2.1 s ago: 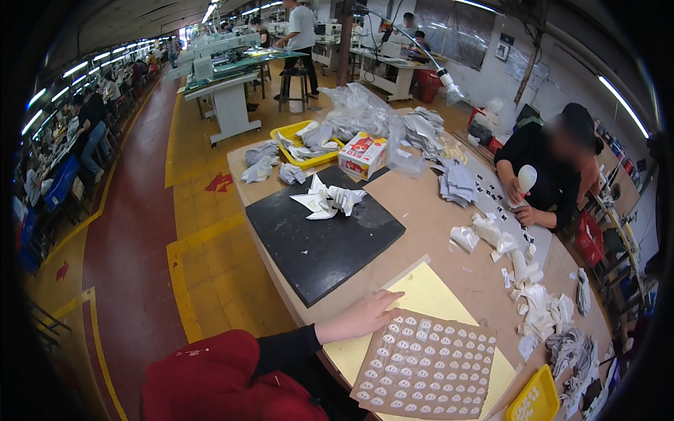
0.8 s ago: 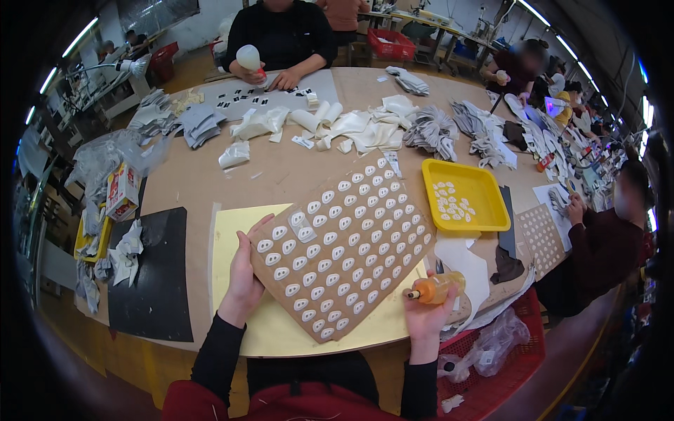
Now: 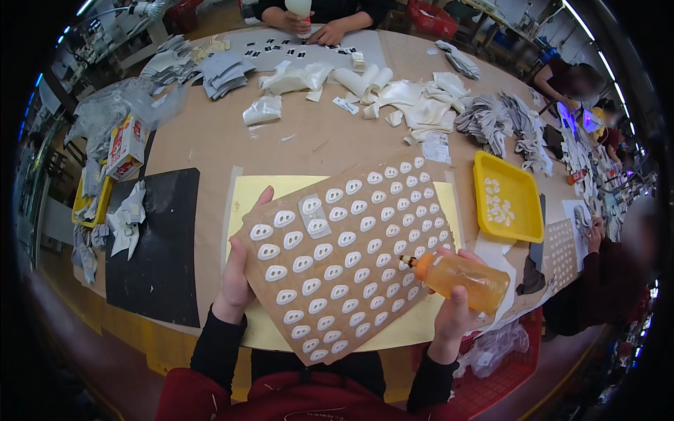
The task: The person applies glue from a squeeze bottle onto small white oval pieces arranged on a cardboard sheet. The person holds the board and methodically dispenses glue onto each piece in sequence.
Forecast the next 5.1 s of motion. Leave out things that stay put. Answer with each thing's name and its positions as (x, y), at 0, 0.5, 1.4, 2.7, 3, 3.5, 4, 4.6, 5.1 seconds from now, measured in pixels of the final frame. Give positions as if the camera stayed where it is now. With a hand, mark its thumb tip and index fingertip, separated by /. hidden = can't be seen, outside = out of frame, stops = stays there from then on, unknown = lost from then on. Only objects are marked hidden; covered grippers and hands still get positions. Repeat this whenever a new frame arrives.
orange glue squeeze bottle: (461, 280) (446, 268) (425, 297) (439, 289) (428, 299) (441, 274) (426, 289) (442, 278) (428, 288)
left hand: (232, 231)/(270, 197) (228, 234)/(268, 198) (235, 244)/(268, 204) unknown
right hand: (459, 286)/(469, 251) (445, 271)/(449, 242) (394, 315)/(426, 268) (410, 302)/(443, 259) (412, 317)/(437, 268) (433, 283)/(452, 243) (396, 311)/(435, 260) (419, 293)/(453, 243) (414, 306)/(441, 254)

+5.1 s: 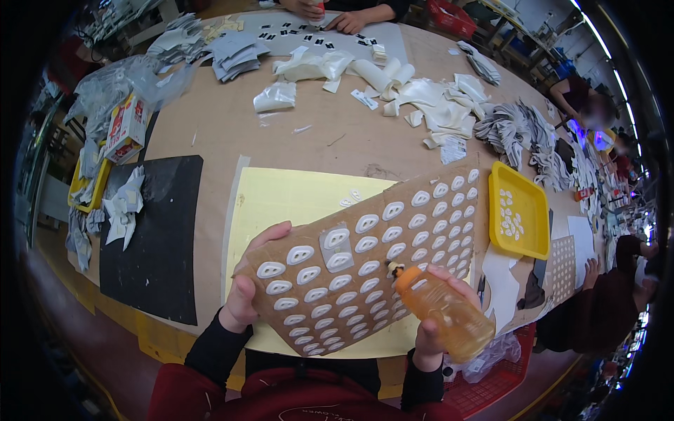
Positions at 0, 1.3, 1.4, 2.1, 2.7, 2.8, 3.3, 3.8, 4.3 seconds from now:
orange glue squeeze bottle: (443, 310) (447, 304) (449, 302) (449, 306) (466, 284) (460, 287) (459, 286) (474, 274) (472, 297)
right hand: (429, 331)/(458, 275) (416, 327)/(460, 263) (419, 323)/(462, 260) (437, 333)/(466, 265) (454, 303)/(480, 243) (445, 312)/(476, 247) (432, 313)/(474, 238) (451, 287)/(487, 228) (491, 320)/(476, 251)

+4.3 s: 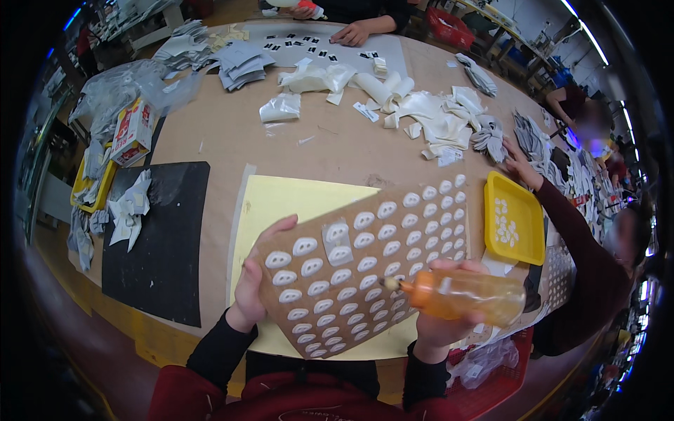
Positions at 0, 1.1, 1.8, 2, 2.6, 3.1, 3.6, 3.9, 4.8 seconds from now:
cardboard sheet with white oval pieces: (368, 264) (355, 263) stops
orange glue squeeze bottle: (465, 297) (426, 351) (412, 360) (418, 353) (413, 356) (424, 351) (438, 340) (426, 341) (416, 344)
left hand: (243, 259)/(290, 221) (228, 217)/(272, 194) (224, 222)/(271, 196) (221, 227)/(271, 197) unknown
right hand: (483, 317)/(469, 254) (415, 362)/(431, 328) (387, 371)/(415, 337) (395, 364)/(423, 328) (390, 366)/(414, 331) (409, 361)/(428, 328) (432, 350)/(441, 317) (418, 352)/(433, 316) (391, 357)/(422, 318)

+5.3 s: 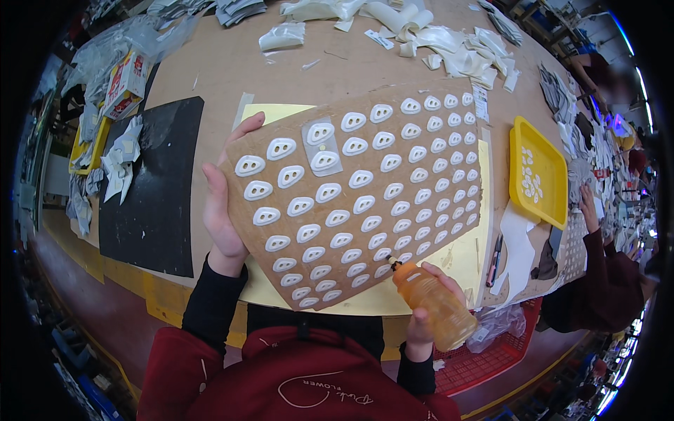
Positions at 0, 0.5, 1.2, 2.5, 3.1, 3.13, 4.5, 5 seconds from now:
orange glue squeeze bottle: (435, 305) (454, 297) (440, 290) (436, 292) (445, 284) (442, 282) (435, 281) (423, 294)
right hand: (410, 319)/(445, 275) (455, 311)/(459, 265) (433, 302)/(450, 259) (411, 304)/(449, 257) (440, 299)/(454, 250) (438, 296)/(454, 248) (402, 298)/(450, 246) (388, 312)/(435, 262)

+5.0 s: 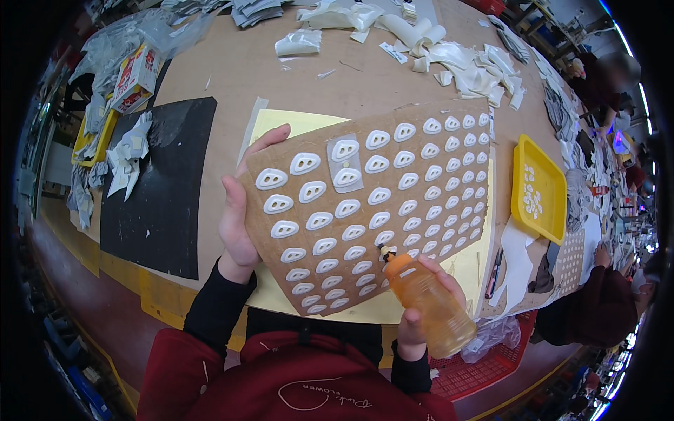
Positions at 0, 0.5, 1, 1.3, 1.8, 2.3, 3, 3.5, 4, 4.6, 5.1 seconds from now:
orange glue squeeze bottle: (430, 303) (426, 297) (470, 286) (453, 284) (450, 278) (442, 283) (432, 285) (447, 277) (433, 288) (458, 261) (439, 276)
right hand: (396, 320)/(442, 273) (384, 310)/(439, 265) (478, 301)/(470, 253) (460, 299)/(462, 248) (451, 292)/(463, 245) (434, 300)/(457, 249) (394, 305)/(449, 250) (430, 288)/(463, 237) (420, 305)/(449, 247) (455, 270)/(472, 224) (422, 296)/(457, 235)

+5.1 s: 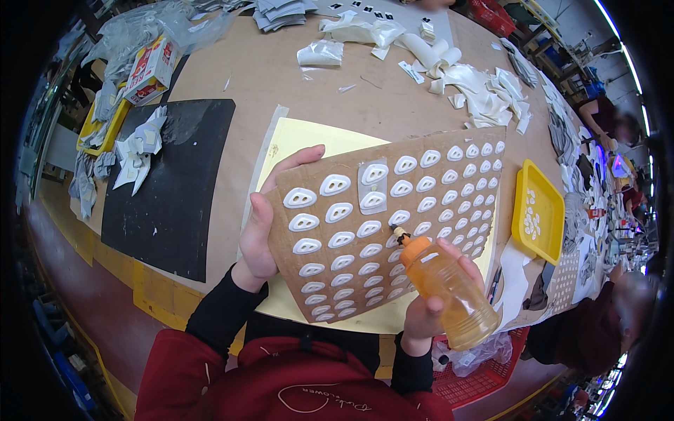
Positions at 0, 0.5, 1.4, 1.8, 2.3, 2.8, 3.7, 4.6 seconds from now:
orange glue squeeze bottle: (450, 290) (455, 282) (474, 287) (476, 265) (460, 278) (476, 269) (466, 280) (481, 277)
right hand: (436, 308)/(466, 254) (435, 297)/(472, 240) (464, 308)/(483, 254) (478, 277)/(486, 230) (452, 300)/(480, 234) (459, 280)/(494, 223) (449, 292)/(486, 230) (498, 294)/(491, 230)

